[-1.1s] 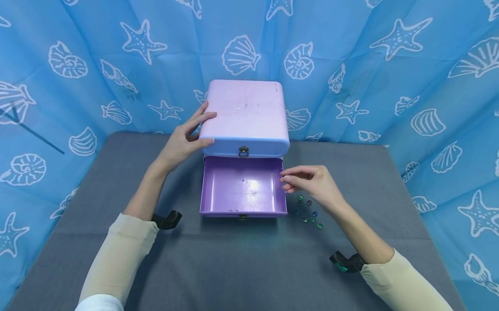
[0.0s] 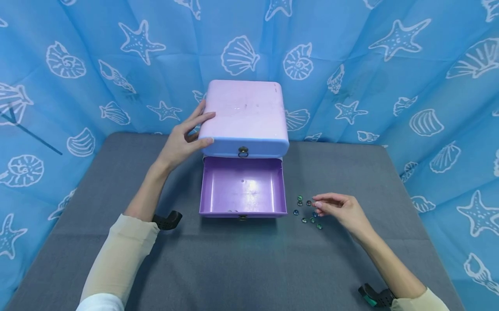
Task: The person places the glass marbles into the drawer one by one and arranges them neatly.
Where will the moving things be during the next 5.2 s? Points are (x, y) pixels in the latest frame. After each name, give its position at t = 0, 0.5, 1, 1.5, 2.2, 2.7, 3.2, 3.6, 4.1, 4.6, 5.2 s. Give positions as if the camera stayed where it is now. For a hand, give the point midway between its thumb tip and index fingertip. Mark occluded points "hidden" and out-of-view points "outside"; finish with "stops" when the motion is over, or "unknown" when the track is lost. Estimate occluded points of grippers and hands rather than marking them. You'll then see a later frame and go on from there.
green glass marble: (320, 227) (320, 227) (319, 226) (316, 222) (318, 216) (314, 206) (309, 198) (300, 189) (289, 178) (271, 172) (252, 167)
right hand: (321, 202) (328, 217) (324, 224) (322, 224) (325, 215) (320, 206) (313, 197) (305, 190) (294, 179) (277, 171) (257, 166)

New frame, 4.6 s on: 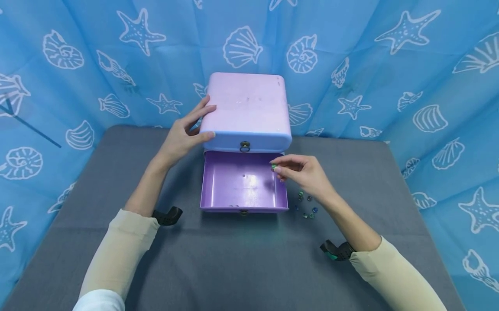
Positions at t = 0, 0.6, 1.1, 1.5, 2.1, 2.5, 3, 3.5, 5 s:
green glass marble: (274, 168) (254, 162) (244, 163) (239, 165) (234, 172) (235, 175) (233, 179) (222, 206) (222, 206)
right hand: (279, 167) (259, 162) (250, 164) (245, 166) (240, 173) (240, 174) (241, 174) (243, 171) (296, 178)

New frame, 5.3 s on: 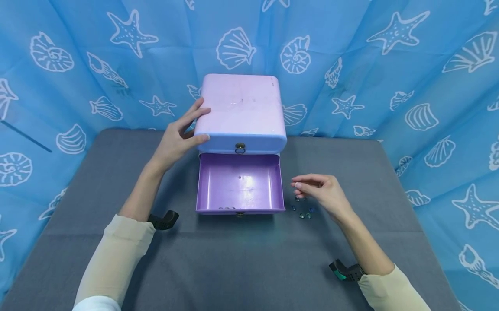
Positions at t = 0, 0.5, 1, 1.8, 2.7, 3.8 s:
blue glass marble: (311, 210) (311, 210) (311, 210) (311, 210) (309, 207) (297, 187)
right hand: (300, 182) (311, 191) (317, 199) (317, 209) (315, 208) (303, 189)

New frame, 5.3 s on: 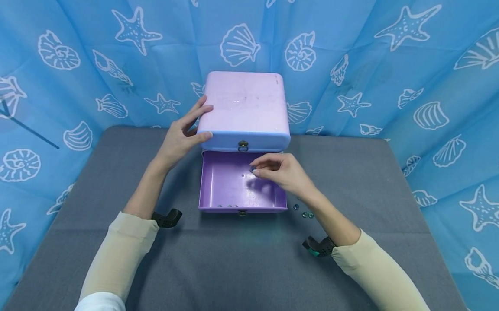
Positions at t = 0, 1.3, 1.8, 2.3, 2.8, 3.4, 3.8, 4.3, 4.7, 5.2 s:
blue glass marble: (253, 168) (232, 169) (232, 171) (233, 172) (214, 206) stops
right hand: (257, 170) (239, 170) (239, 170) (239, 171) (239, 171) (252, 168) (270, 172) (293, 174) (309, 179) (321, 185)

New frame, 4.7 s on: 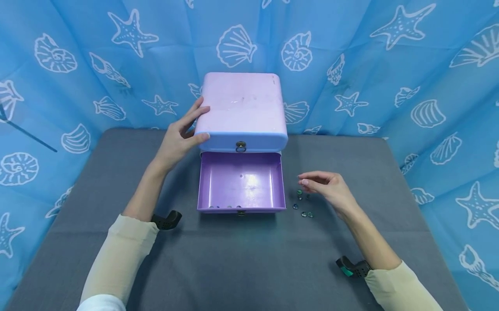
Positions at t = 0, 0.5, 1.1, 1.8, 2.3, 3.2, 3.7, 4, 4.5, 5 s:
dark red glass marble: (308, 197) (308, 197) (308, 197) (308, 196) (307, 193) (300, 182) (287, 177) (273, 173) (253, 166) (241, 167)
right hand: (307, 179) (319, 184) (317, 194) (312, 196) (313, 193) (305, 183) (293, 177) (279, 173) (258, 167) (246, 168)

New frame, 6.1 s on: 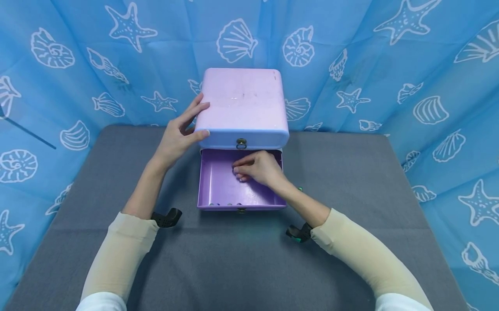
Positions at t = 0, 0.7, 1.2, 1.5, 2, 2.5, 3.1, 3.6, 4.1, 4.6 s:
dark red glass marble: (234, 168) (233, 172) (224, 204) stops
right hand: (238, 169) (238, 170) (238, 170) (243, 168) (263, 167) (284, 168) (304, 179) (315, 194) (319, 205) (318, 211)

